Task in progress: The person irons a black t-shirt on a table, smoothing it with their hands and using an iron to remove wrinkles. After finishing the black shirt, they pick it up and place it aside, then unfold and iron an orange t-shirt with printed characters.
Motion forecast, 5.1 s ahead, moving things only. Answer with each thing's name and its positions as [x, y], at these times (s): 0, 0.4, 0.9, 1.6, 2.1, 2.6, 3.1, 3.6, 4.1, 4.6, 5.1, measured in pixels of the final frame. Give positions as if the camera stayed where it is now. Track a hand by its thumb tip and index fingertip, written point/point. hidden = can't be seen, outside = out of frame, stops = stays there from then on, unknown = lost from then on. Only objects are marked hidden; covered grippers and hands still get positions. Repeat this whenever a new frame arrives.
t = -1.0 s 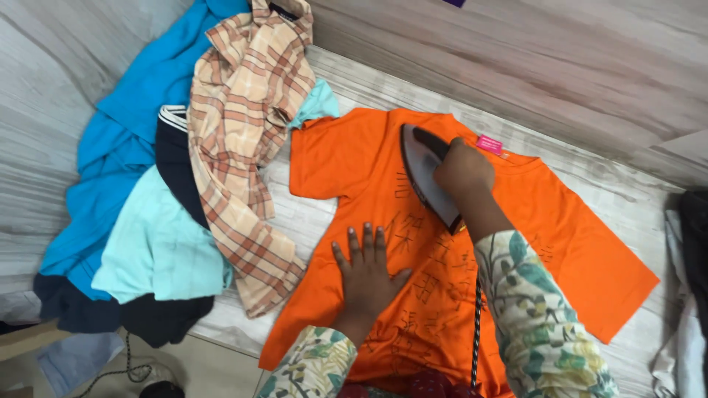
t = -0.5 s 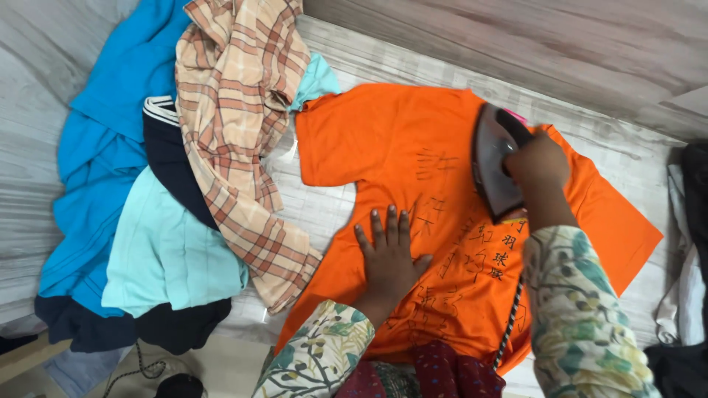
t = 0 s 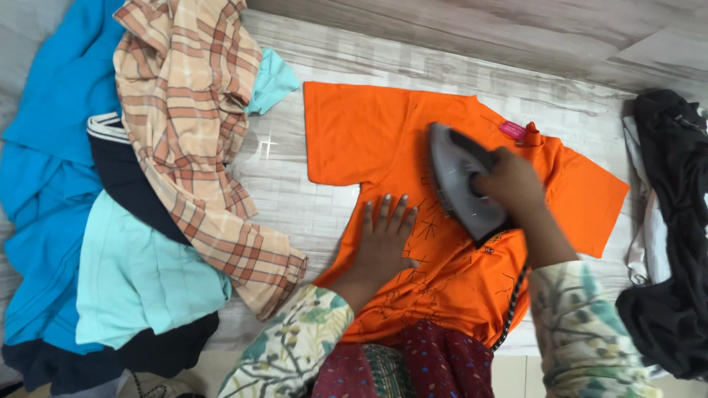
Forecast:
grey and black clothes iron: [469, 184] [450, 136] [471, 117] [473, 132] [373, 151] [357, 138] [358, 109] [350, 135] [356, 96] [335, 137] [343, 138]
left hand: [419, 265]/[410, 207] [419, 267]/[412, 209] [418, 262]/[411, 206] [404, 225]/[387, 175] [376, 215]/[366, 181] [359, 209]/[350, 179] [352, 203]/[346, 175] [348, 203]/[346, 178] [347, 203]/[348, 181] [333, 201]/[320, 162] [329, 127]/[323, 97]
right hand: [476, 178]/[491, 162] [461, 136]/[474, 119] [480, 116]/[491, 104] [483, 127]/[493, 119] [389, 151]/[390, 130] [374, 130]/[373, 115] [366, 101]/[374, 84] [364, 128]/[369, 111] [367, 91]/[377, 72] [332, 129]/[345, 88] [340, 129]/[357, 90]

